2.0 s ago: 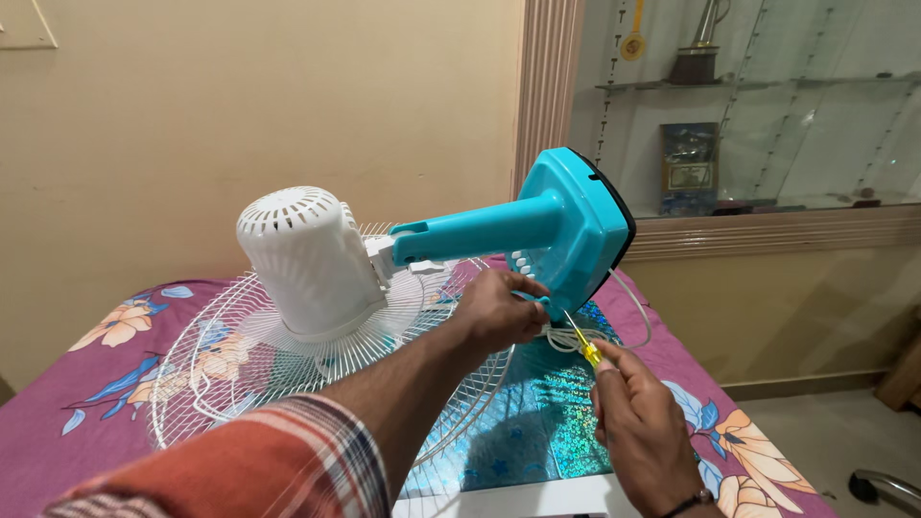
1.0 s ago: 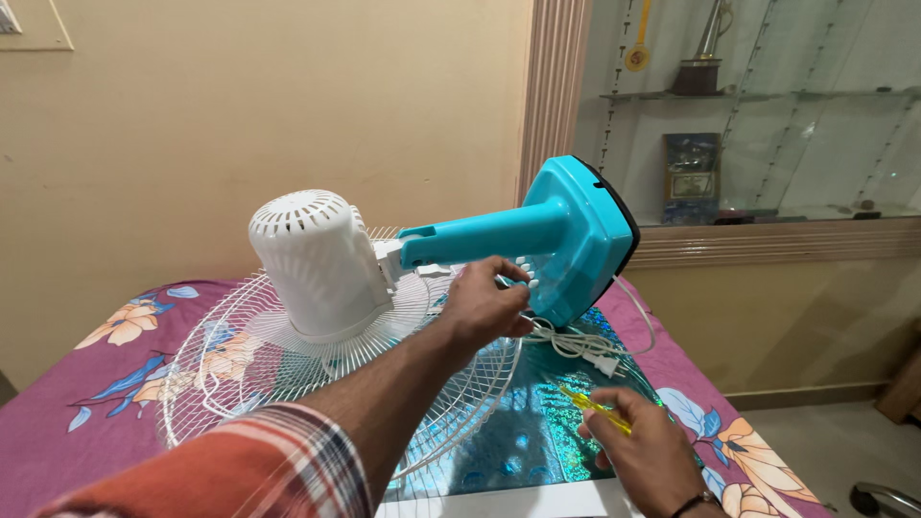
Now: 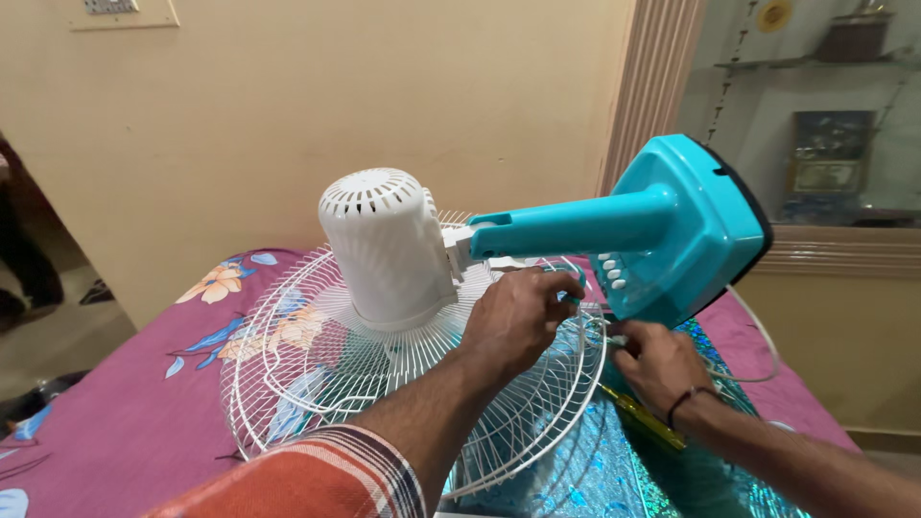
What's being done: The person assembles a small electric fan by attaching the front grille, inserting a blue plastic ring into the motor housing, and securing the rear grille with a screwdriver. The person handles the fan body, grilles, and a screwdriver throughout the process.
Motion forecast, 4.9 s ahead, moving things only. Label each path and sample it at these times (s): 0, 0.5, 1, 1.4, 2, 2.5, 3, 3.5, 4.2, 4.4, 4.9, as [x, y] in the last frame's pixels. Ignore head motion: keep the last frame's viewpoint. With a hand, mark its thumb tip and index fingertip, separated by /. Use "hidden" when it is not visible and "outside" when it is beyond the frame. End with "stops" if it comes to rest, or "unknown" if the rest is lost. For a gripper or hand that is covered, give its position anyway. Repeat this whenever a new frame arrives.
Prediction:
teal plastic grille ring: [578, 283] [569, 274] [573, 273] [580, 272] [580, 275] [587, 272] [588, 273] [613, 294] [644, 366] [648, 377] [632, 388]
left hand: [572, 305]/[576, 297] [569, 303]/[571, 291] [573, 301]/[573, 287] [578, 302]/[578, 286] [585, 303]/[575, 289] [584, 301]/[575, 287] [582, 305]/[572, 291] [621, 304]/[617, 287] [507, 386]/[503, 343] [275, 373]/[246, 349] [220, 460]/[213, 458]
right hand: [614, 348]/[613, 328] [609, 356]/[610, 351] [626, 368]/[620, 361] [698, 380]/[703, 379] [777, 464]/[782, 466] [757, 480]/[761, 463] [786, 477]/[781, 467] [739, 394]/[727, 393] [665, 408]/[656, 400] [667, 424]/[666, 407] [640, 437]/[643, 410]

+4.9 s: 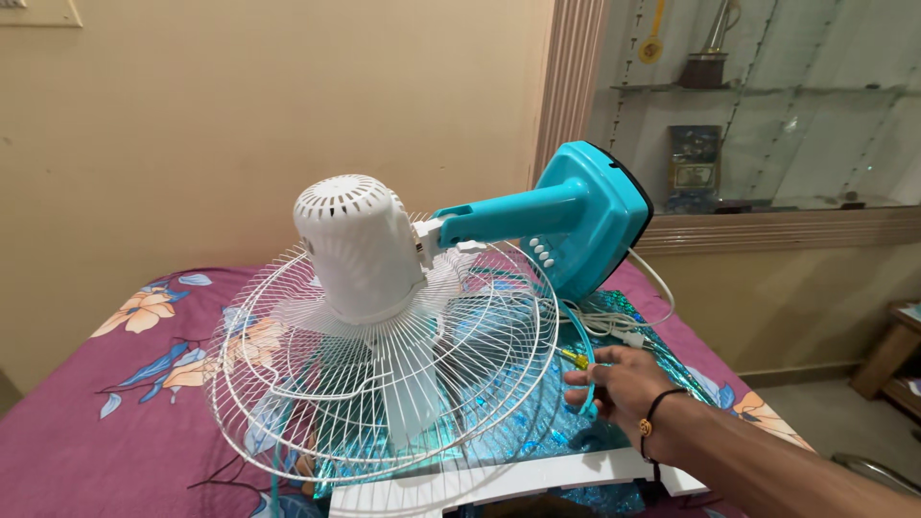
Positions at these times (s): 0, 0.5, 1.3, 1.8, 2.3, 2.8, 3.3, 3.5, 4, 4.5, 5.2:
teal plastic grille ring: [583, 338] [576, 333] [395, 189] [348, 123] [267, 36] [400, 39] [372, 46] [478, 72] [286, 243] [272, 239] [722, 112]
left hand: [194, 472]/[183, 473] [164, 473]/[173, 476] [202, 316]/[213, 313] [200, 245]/[220, 253] [105, 186]/[142, 175] [79, 147]/[119, 138] [77, 137]/[111, 132] [71, 104]/[101, 98] [130, 50]/[144, 27] [152, 12]/outside outside
right hand: [595, 373]/[591, 356] [588, 367]/[590, 348] [574, 368]/[588, 354] [584, 331]/[580, 321] [589, 316]/[580, 303] [558, 257]/[553, 246] [541, 228]/[547, 214] [533, 208]/[541, 191] [509, 124]/[584, 75] [595, 148]/[652, 112] [689, 117]/[692, 113]

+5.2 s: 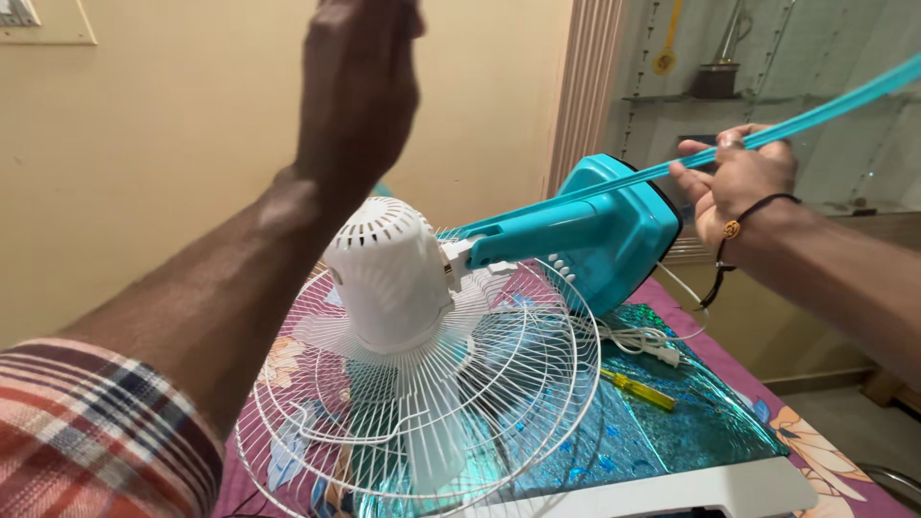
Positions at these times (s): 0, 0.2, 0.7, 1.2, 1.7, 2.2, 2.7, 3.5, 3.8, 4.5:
teal plastic grille ring: [777, 132] [796, 136] [637, 236] [635, 239] [607, 342] [586, 354] [598, 379] [600, 453] [449, 479] outside
left hand: [400, 4]/[405, 22] [437, 48]/outside [375, 175]/[393, 177] [362, 180]/[380, 185] [379, 209]/[405, 207] [375, 215]/[397, 205] [393, 207]/[413, 173] [361, 190]/[368, 177] [157, 227]/[180, 244] outside
right hand: [724, 133]/[727, 129] [733, 144]/[725, 138] [694, 173]/[686, 168] [784, 133]/[778, 122] [712, 194]/[697, 163] [761, 194]/[744, 204] [740, 271]/[735, 258] [776, 286]/[779, 259] [630, 266]/[628, 242] [366, 375]/[389, 331]

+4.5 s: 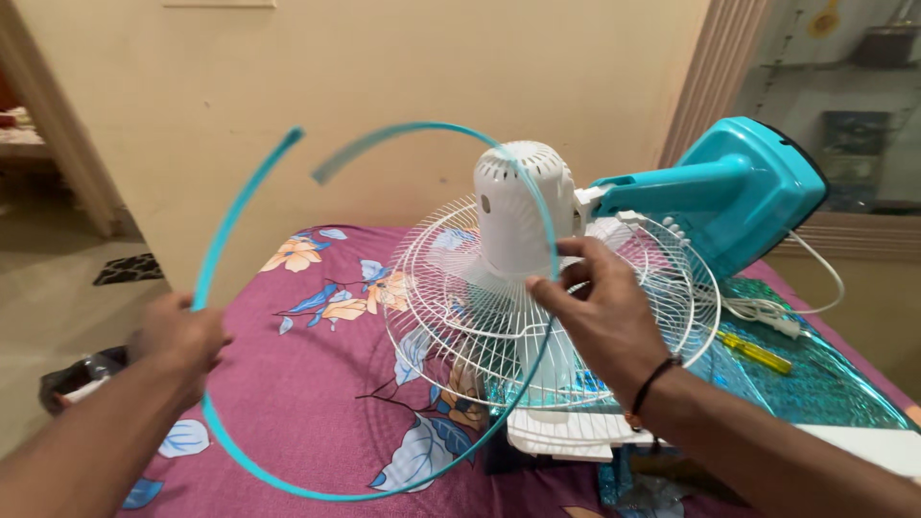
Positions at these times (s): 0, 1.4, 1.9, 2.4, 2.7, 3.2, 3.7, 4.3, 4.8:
yellow screwdriver: [754, 353] [754, 353] [754, 353] [754, 353] [754, 353] [754, 353] [754, 353] [796, 375] [811, 376]
teal plastic grille ring: [353, 496] [359, 319] [371, 300] stops
left hand: [213, 321]/[206, 305] [224, 432]/[212, 406] [246, 398]/[242, 366] [314, 338]/[319, 316] [451, 208]/[453, 186] [583, 166]/[550, 144] [564, 225]/[479, 164] [450, 310]/[389, 313] [436, 297]/[435, 318]
right hand: [531, 284]/[545, 253] outside/[472, 478] outside/[485, 498] [644, 474]/[634, 481] [840, 424]/[824, 425] [909, 378]/[889, 379] [800, 357]/[785, 325] [803, 396]/[817, 392] [801, 369]/[799, 371]

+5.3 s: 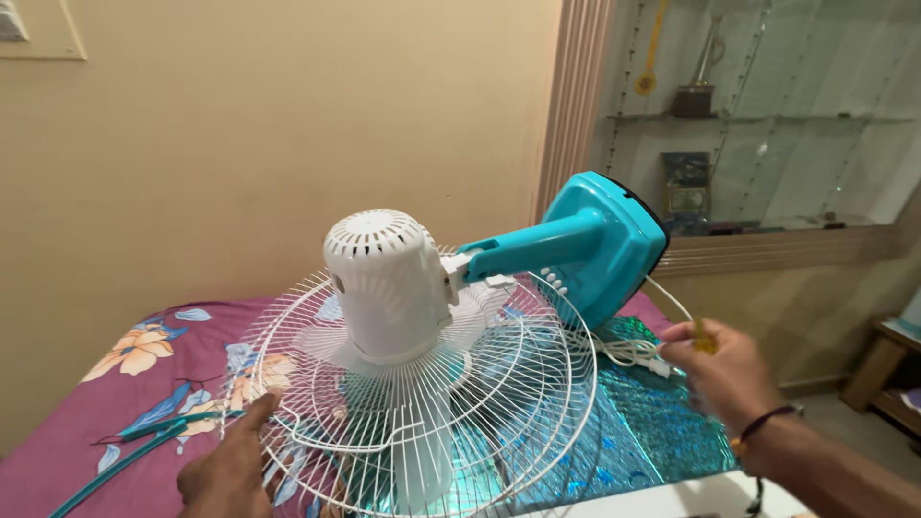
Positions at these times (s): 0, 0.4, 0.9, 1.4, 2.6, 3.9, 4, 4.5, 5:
teal and white table fan: [455, 291] [455, 291] [455, 291] [453, 285] [481, 291] stops
yellow screwdriver: [704, 342] [714, 310] [709, 246] [681, 251] [743, 274] [657, 411] [660, 428] stops
left hand: [274, 398]/[246, 441] [261, 410]/[236, 471] [318, 287]/[261, 290] [425, 280]/[312, 242] [448, 282]/[344, 235] [457, 296]/[444, 268] [449, 273]/[434, 237] [435, 262]/[320, 204] [438, 262]/[356, 208]
right hand: [664, 349]/[666, 346] [677, 321]/[675, 318] [672, 263]/[681, 243] [630, 263]/[649, 260] [676, 283]/[706, 282] [631, 427]/[643, 407] [632, 417]/[644, 402] [542, 305]/[560, 295] [496, 295]/[541, 296]

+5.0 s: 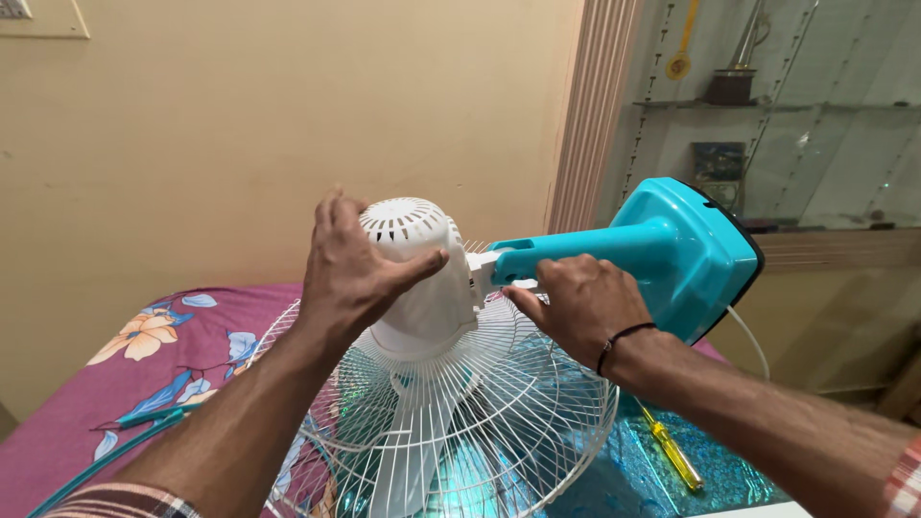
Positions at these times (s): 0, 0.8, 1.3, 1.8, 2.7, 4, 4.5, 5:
left hand: [443, 260]/[358, 200] [455, 248]/[414, 204] [454, 252]/[416, 200] [454, 249]/[414, 200] [452, 254]/[413, 204] [520, 271]/[507, 258] [519, 274]/[501, 265] [517, 279]/[503, 266]
right hand: [504, 296]/[553, 298] [520, 278]/[549, 302] [538, 257]/[525, 304] [535, 285]/[522, 300] [516, 292]/[532, 298] [560, 280]/[506, 299] [539, 281]/[522, 292] [526, 296]/[546, 294]

